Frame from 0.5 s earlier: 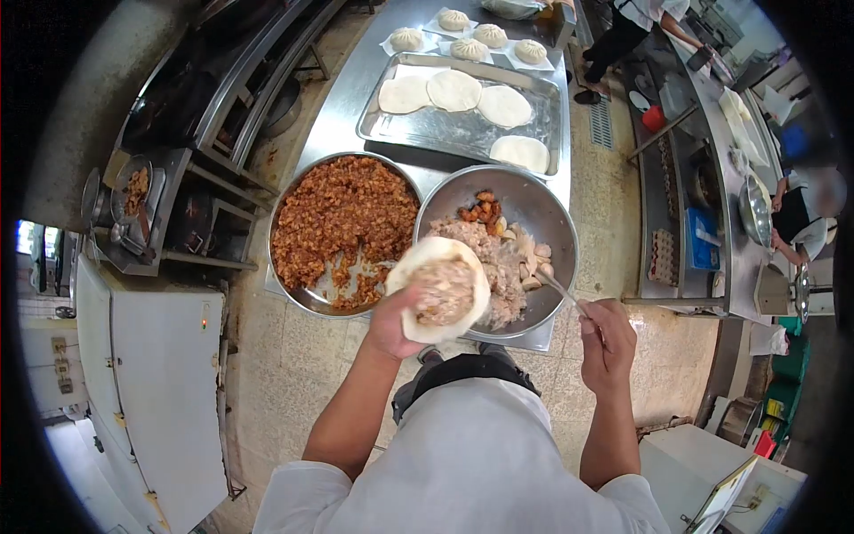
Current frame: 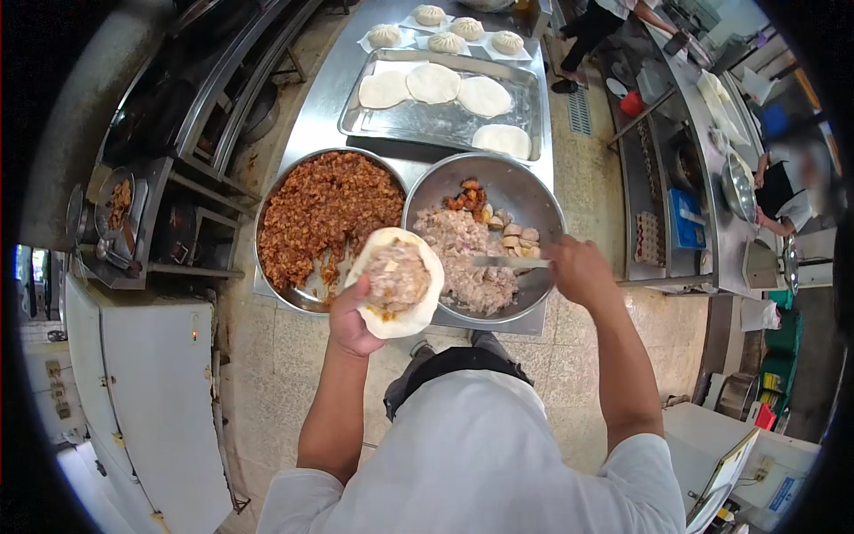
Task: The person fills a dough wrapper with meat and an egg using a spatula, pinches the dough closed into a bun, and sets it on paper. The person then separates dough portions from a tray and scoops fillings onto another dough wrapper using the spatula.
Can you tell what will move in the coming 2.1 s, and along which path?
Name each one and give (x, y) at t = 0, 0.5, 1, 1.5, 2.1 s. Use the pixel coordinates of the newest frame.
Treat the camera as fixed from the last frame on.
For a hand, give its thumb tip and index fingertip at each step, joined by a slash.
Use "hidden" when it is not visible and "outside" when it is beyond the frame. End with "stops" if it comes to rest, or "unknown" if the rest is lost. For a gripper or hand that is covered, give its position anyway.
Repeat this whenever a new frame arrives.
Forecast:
dough wrapper with meat filling: (396, 282) (401, 293) (450, 235) (314, 222) (410, 294)
flat metal spatula: (514, 263) (535, 249) (367, 309) (604, 245) (517, 247)
left hand: (358, 279)/(392, 249) (365, 285)/(403, 257) (421, 244)/(445, 239) (268, 224)/(301, 192) (361, 302)/(398, 261)
right hand: (558, 266)/(552, 263) (565, 269)/(566, 258) (441, 304)/(433, 245) (615, 267)/(613, 251) (538, 262)/(539, 265)

